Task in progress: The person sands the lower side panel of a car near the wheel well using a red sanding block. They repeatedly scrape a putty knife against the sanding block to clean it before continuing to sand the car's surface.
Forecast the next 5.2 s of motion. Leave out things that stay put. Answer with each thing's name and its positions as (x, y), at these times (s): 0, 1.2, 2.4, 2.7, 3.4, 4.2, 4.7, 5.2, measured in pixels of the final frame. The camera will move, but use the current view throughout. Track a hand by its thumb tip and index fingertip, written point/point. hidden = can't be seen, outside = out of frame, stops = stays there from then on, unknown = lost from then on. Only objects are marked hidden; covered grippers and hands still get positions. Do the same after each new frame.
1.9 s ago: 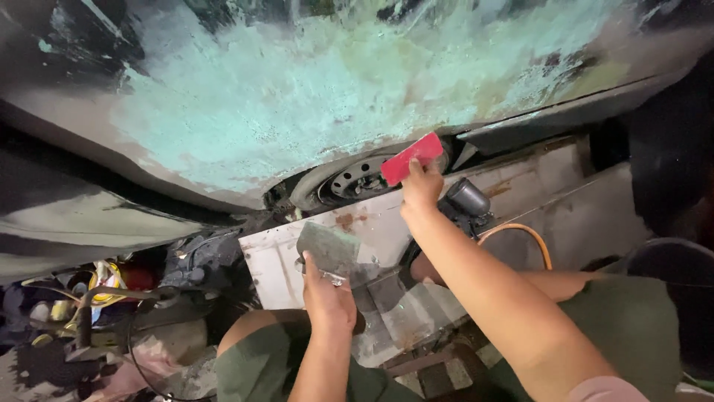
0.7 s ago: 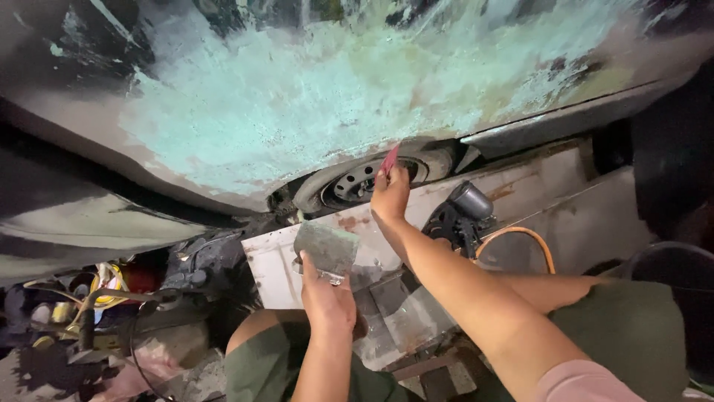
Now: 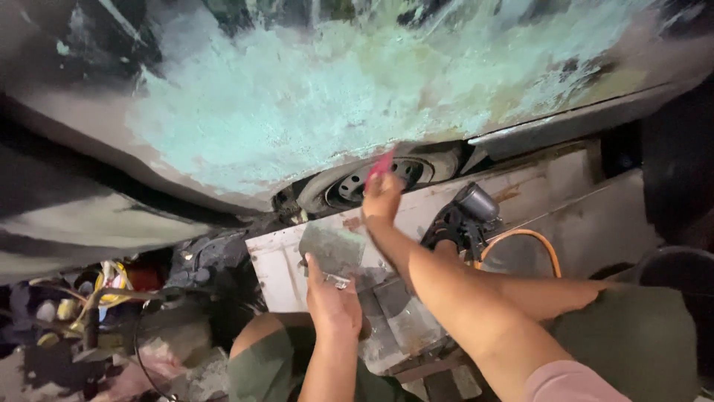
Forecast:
red sanding block: (380, 166) (422, 155) (456, 294) (472, 309) (456, 296) (446, 301) (497, 268) (511, 233)
wide metal putty knife: (331, 251) (328, 251) (398, 288) (374, 270) (400, 292) (393, 291) (331, 261) (287, 204)
left hand: (306, 256)/(311, 273) (309, 254)/(315, 273) (384, 276)/(374, 299) (353, 267)/(356, 262) (384, 291)/(391, 323) (381, 287)/(386, 321) (357, 281)/(309, 263) (283, 209)/(278, 200)
right hand: (378, 174)/(377, 177) (426, 155)/(438, 153) (469, 289)/(452, 264) (479, 304)/(470, 270) (464, 291)/(474, 255) (451, 300)/(454, 261) (509, 263)/(496, 251) (523, 239)/(522, 241)

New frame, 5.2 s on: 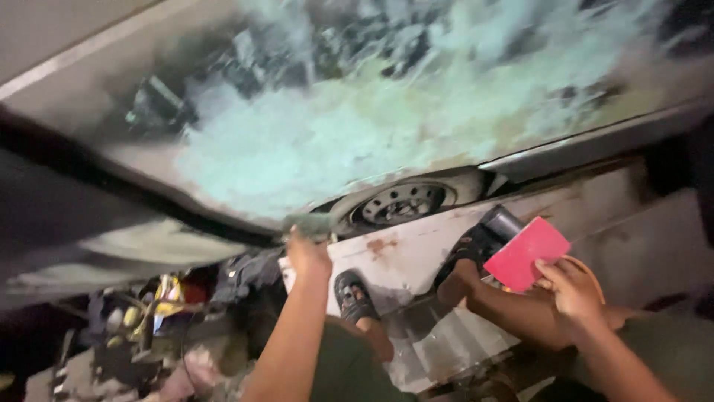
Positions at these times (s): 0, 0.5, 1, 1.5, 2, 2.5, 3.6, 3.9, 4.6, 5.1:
red sanding block: (527, 255) (536, 274) (531, 282) (522, 284) (516, 291) (515, 291) (445, 332) (470, 309) (465, 303) (461, 305)
wide metal putty knife: (309, 228) (368, 198) (347, 205) (373, 216) (375, 205) (356, 188) (428, 303) (420, 315) (422, 323) (425, 326)
left hand: (305, 233)/(301, 225) (344, 207)/(360, 212) (340, 209)/(335, 216) (363, 218)/(359, 227) (365, 211)/(366, 211) (348, 202)/(353, 192) (388, 314)/(409, 312) (378, 312)/(407, 302) (418, 327)/(414, 345) (418, 324)/(414, 348)
right hand: (539, 261)/(538, 263) (545, 281)/(549, 283) (542, 291)/(545, 279) (533, 290)/(529, 283) (527, 293)/(527, 295) (524, 296)/(523, 291) (454, 332)/(455, 299) (476, 309)/(480, 275) (470, 301)/(474, 266) (466, 304)/(470, 268)

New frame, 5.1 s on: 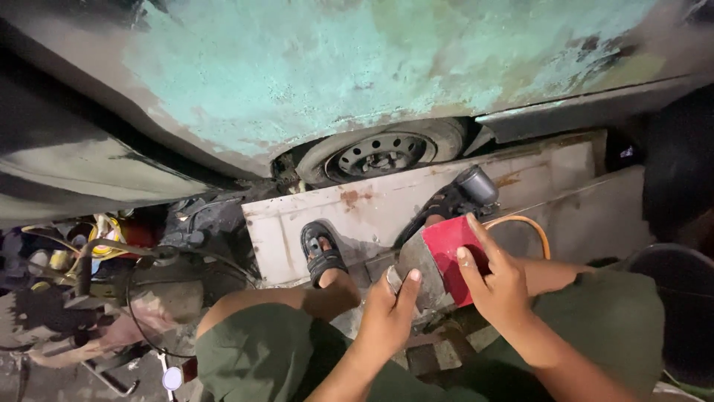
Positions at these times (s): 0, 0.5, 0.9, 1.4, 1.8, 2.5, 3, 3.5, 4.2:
red sanding block: (457, 257) (450, 265) (476, 238) (549, 125) (576, 91) (585, 69) (597, 101) (644, 44) (445, 228)
wide metal putty knife: (419, 275) (415, 279) (423, 270) (375, 238) (356, 242) (383, 235) (385, 235) (388, 233) (409, 271)
left hand: (413, 272)/(406, 296) (412, 274)/(409, 290) (405, 262)/(410, 263) (360, 239)/(364, 256) (349, 245)/(337, 248) (369, 229)/(360, 232) (371, 231)/(366, 234) (374, 231)/(370, 234) (396, 249)/(383, 284)
right hand: (463, 255)/(471, 220) (456, 263)/(466, 227) (494, 230)/(497, 200) (555, 129)/(552, 130) (574, 87)/(577, 98) (592, 65)/(584, 70) (610, 95)/(602, 93) (650, 59)/(649, 70) (454, 227)/(443, 204)

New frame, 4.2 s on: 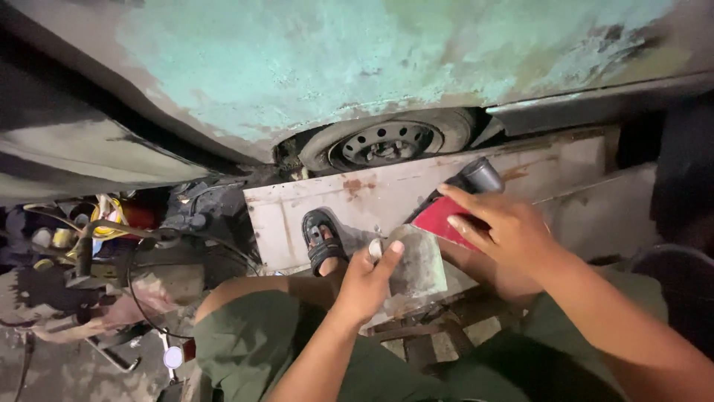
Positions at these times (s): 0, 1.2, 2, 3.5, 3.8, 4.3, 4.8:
red sanding block: (450, 221) (478, 256) (472, 283) (452, 265) (447, 268) (435, 282) (467, 269)
wide metal putty knife: (411, 262) (427, 270) (399, 242) (406, 268) (403, 267) (401, 255) (431, 263)
left hand: (398, 240)/(383, 275) (415, 258)/(396, 287) (379, 245)/(385, 264) (394, 258)/(390, 286) (391, 256)/(389, 286) (388, 253)/(388, 282) (414, 271)/(422, 258)
right hand: (459, 220)/(449, 196) (483, 257)/(480, 223) (473, 279)/(474, 249) (454, 260)/(462, 226) (448, 264)/(455, 231) (437, 280)/(440, 246) (480, 256)/(478, 236)

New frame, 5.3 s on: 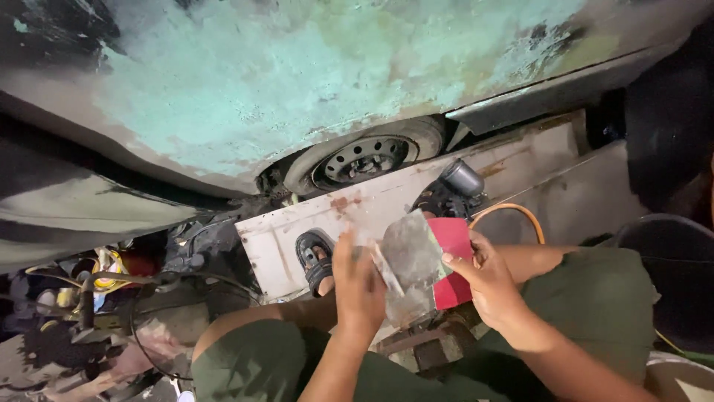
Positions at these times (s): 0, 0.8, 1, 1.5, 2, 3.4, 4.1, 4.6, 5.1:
red sanding block: (451, 261) (437, 239) (433, 249) (433, 271) (434, 262) (445, 265) (268, 159) (250, 95) (247, 128)
wide metal putty knife: (408, 256) (388, 273) (385, 274) (374, 260) (369, 255) (171, 154) (244, 243) (244, 237) (230, 236)
left hand: (358, 272)/(376, 244) (381, 264)/(382, 246) (375, 263)/(377, 248) (367, 249)/(357, 239) (359, 262)/(362, 251) (148, 165)/(168, 164) (225, 243)/(247, 250) (227, 240)/(251, 248) (205, 239)/(233, 247)
right hand: (446, 256)/(453, 233) (437, 245)/(434, 217) (433, 253)/(429, 226) (432, 276)/(433, 253) (426, 260)/(431, 238) (451, 261)/(457, 257) (266, 157)/(286, 152) (250, 101)/(264, 100) (268, 133)/(258, 128)

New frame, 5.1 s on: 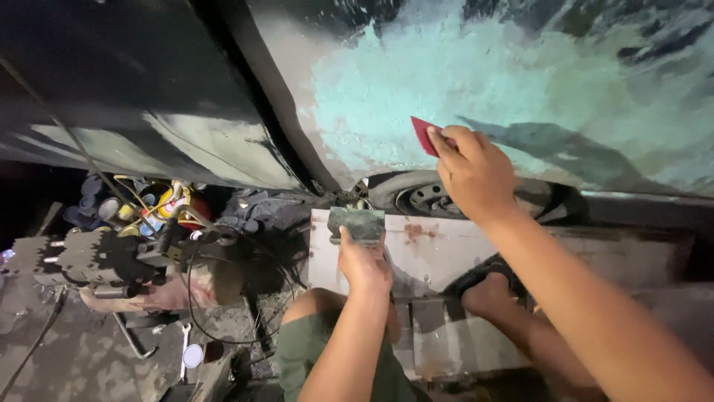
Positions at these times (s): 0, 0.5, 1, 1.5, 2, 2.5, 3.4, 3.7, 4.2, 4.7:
red sanding block: (427, 136) (436, 153) (426, 178) (497, 132) (569, 282) (557, 308) (563, 319) (557, 320) (507, 340) (572, 327)
wide metal putty knife: (356, 226) (349, 226) (348, 224) (364, 217) (483, 282) (491, 283) (497, 266) (494, 266) (507, 274) (507, 280)
left hand: (341, 220)/(347, 236) (334, 230)/(341, 243) (331, 226)/(339, 237) (349, 222)/(349, 235) (475, 266)/(476, 271) (478, 272)/(476, 275) (485, 268)/(481, 251) (480, 269)/(481, 265) (492, 274)/(490, 257) (497, 281)/(494, 260)
right hand: (444, 148)/(437, 140) (430, 163)/(413, 155) (425, 170)/(431, 174) (492, 144)/(511, 124) (558, 294)/(583, 247) (561, 319)/(559, 279) (563, 321)/(583, 281) (556, 322)/(573, 283) (509, 352)/(520, 311) (576, 325)/(599, 286)

